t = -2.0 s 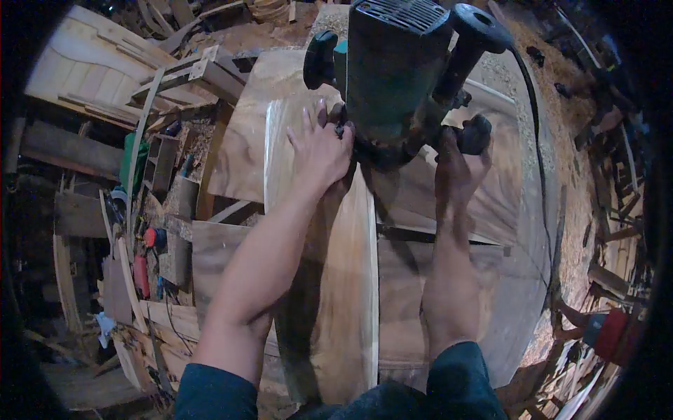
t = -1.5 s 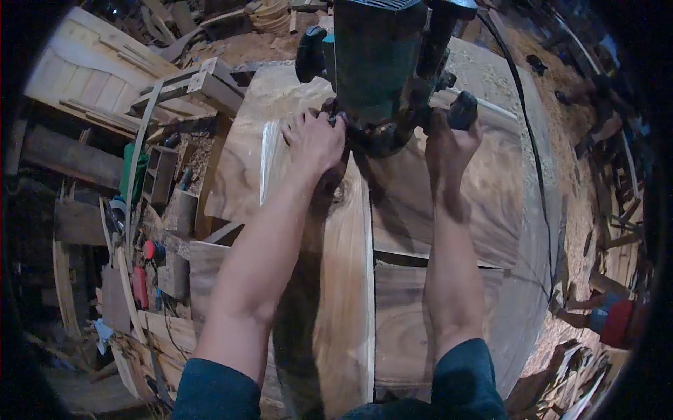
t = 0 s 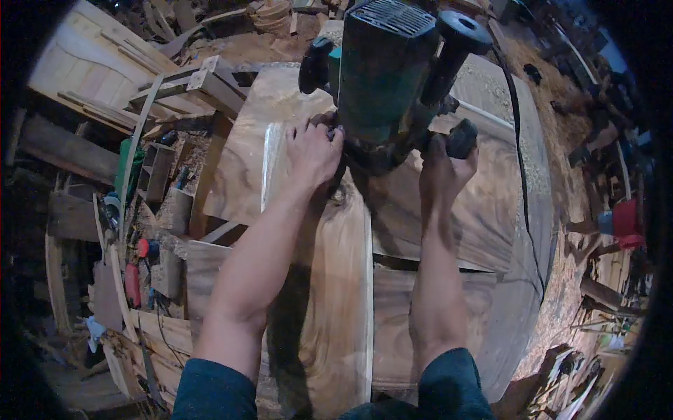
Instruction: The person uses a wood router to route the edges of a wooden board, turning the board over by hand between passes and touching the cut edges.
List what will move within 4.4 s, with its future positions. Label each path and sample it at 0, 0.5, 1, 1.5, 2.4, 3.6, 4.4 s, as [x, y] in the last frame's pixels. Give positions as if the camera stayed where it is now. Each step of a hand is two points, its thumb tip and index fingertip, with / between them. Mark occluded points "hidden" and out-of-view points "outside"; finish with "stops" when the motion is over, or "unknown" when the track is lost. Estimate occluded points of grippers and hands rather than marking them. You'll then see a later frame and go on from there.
green wood router: [387, 86] [381, 72] [375, 68] [381, 82] [384, 94] [401, 164] [399, 144]
left hand: [339, 132]/[323, 128] [336, 122]/[322, 128] [339, 117]/[322, 122] [337, 130]/[320, 130] [338, 142]/[321, 141] [345, 212]/[326, 207] [338, 194]/[323, 187]
right hand: [438, 133]/[451, 129] [434, 110]/[444, 107] [431, 106]/[445, 101] [434, 125]/[448, 118] [438, 146]/[455, 137] [452, 224]/[470, 214] [454, 203]/[467, 196]

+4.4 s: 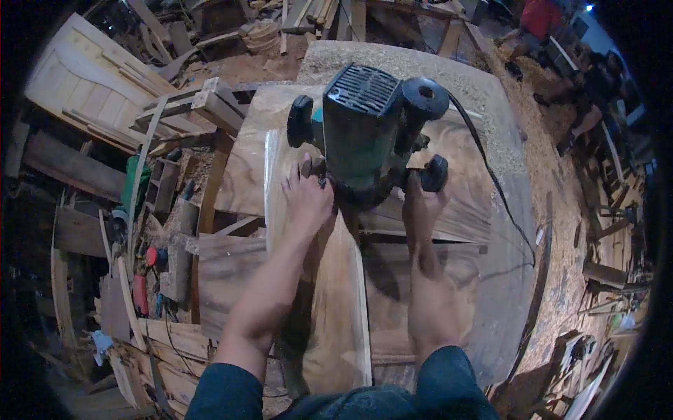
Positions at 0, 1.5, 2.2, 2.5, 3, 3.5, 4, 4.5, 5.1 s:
green wood router: [368, 134] [362, 150] [369, 179] [372, 194] [378, 210] [367, 164] [354, 116] [364, 177] [379, 228]
left hand: [326, 181]/[314, 177] [327, 192]/[314, 188] [332, 216]/[318, 214] [333, 232]/[321, 224] [334, 252]/[320, 244] [331, 211]/[318, 208] [326, 162]/[312, 161] [335, 222]/[321, 217] [337, 268]/[323, 255]
right hand: [414, 171]/[425, 165] [414, 194]/[427, 186] [422, 228]/[433, 221] [421, 244]/[435, 234] [424, 262]/[441, 251] [417, 210]/[432, 198] [405, 150]/[419, 144] [420, 222]/[436, 211] [426, 276]/[444, 263]

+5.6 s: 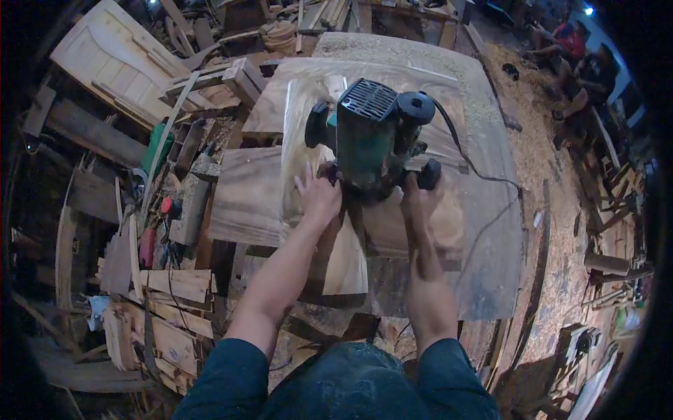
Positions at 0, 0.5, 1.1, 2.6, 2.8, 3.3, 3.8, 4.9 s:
green wood router: [372, 139] [371, 138] [355, 76] [377, 179] [384, 194] [389, 222] [383, 205] [367, 122]
light knotted board with routed edges: [313, 168] [313, 168] [313, 168] [313, 168] [313, 168] [313, 168] [313, 168] [315, 188]
left hand: [335, 184]/[323, 177] [338, 179]/[328, 166] [336, 112]/[323, 118] [341, 223]/[330, 208] [342, 239]/[326, 226] [343, 262]/[330, 243] [342, 247]/[333, 225] [321, 273]/[316, 254]
right hand: [412, 171]/[427, 163] [411, 169]/[423, 162] [394, 92]/[402, 90] [414, 219]/[434, 211] [415, 238]/[442, 226] [418, 268]/[447, 259] [424, 253]/[439, 242] [405, 153]/[416, 147]

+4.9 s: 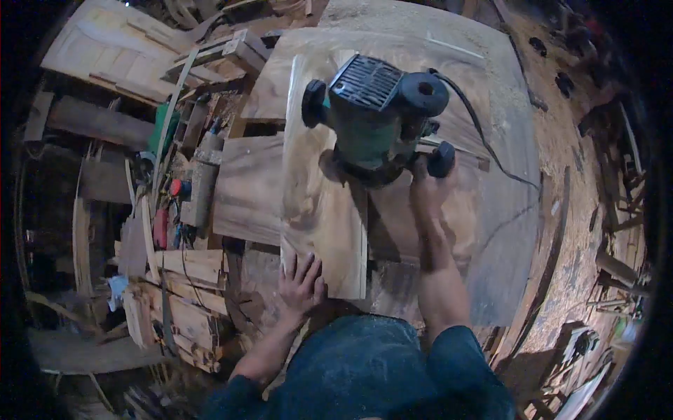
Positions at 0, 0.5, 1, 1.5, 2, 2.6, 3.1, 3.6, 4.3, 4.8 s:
green wood router: [374, 118] [374, 79] [372, 71] [378, 130] [385, 191] [390, 221] [388, 240] [387, 254] [380, 233] [375, 224]
light knotted board with routed edges: [321, 176] [316, 147] stops
left hand: [322, 278]/[317, 259] [333, 145]/[321, 131] [346, 115]/[337, 108] [342, 175]/[328, 175] [343, 228]/[326, 225] [343, 241]/[336, 215] [345, 238]/[337, 212] [346, 239]/[340, 213] [337, 236]/[334, 213] [339, 224]/[333, 209]
right hand: [417, 157]/[432, 149] [414, 110]/[431, 106] [415, 99]/[430, 95] [420, 177]/[434, 171] [423, 247]/[439, 241] [418, 280]/[427, 281] [406, 297]/[420, 298] [400, 308]/[410, 310] [420, 275]/[426, 273] [423, 249]/[432, 246]

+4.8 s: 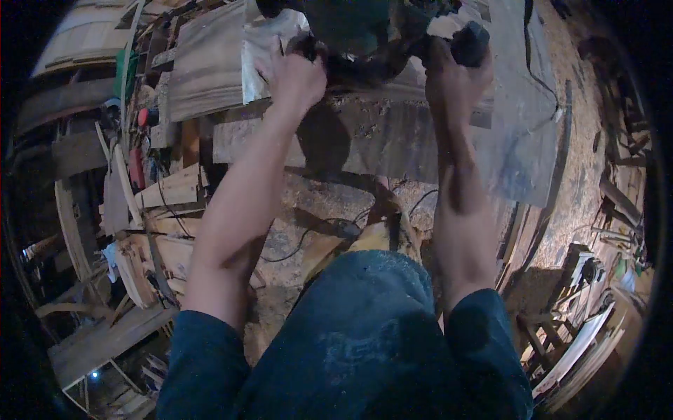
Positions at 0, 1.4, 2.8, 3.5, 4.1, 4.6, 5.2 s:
green wood router: [363, 29] outside [545, 123] [537, 124] [533, 121] [540, 100] [542, 107]
light knotted board with routed edges: [271, 31] [271, 31] [271, 31] [271, 31] [271, 31] [284, 2] [322, 31]
wide brown wooden plank: [208, 63] [208, 63] [208, 63] [208, 63] [327, 44] [263, 17] [263, 17]
left hand: [316, 51]/[308, 41] [320, 0]/outside [532, 100]/[506, 106] [201, 92]/[183, 106] [162, 97]/[184, 96] [225, 89]/[216, 87] [292, 150]/[272, 141]
right hand: [437, 37]/[448, 35] outside [571, 139]/[569, 144] [573, 131]/[570, 136] [569, 135]/[568, 141] [522, 52]/[522, 49] [383, 121]/[395, 120]

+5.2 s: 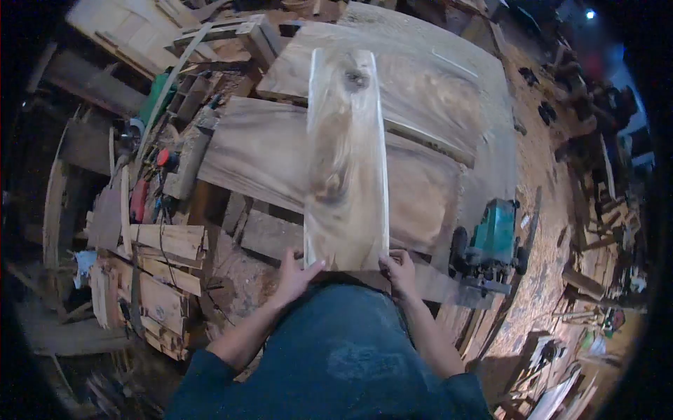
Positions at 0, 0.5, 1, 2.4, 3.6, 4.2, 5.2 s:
light knotted board with routed edges: [347, 160] [330, 159] [334, 165] [334, 174] [335, 178] [337, 174] [347, 157]
left hand: [317, 262]/[301, 249] [340, 265]/[346, 255] [337, 265]/[343, 252] [337, 265]/[344, 254] [344, 293]/[321, 230] [344, 295]/[327, 233] [341, 296]/[331, 237]
right hand: [381, 255]/[387, 252] [350, 295]/[363, 265] [365, 305]/[366, 282] [362, 305]/[367, 303] [363, 304]/[368, 302] stops

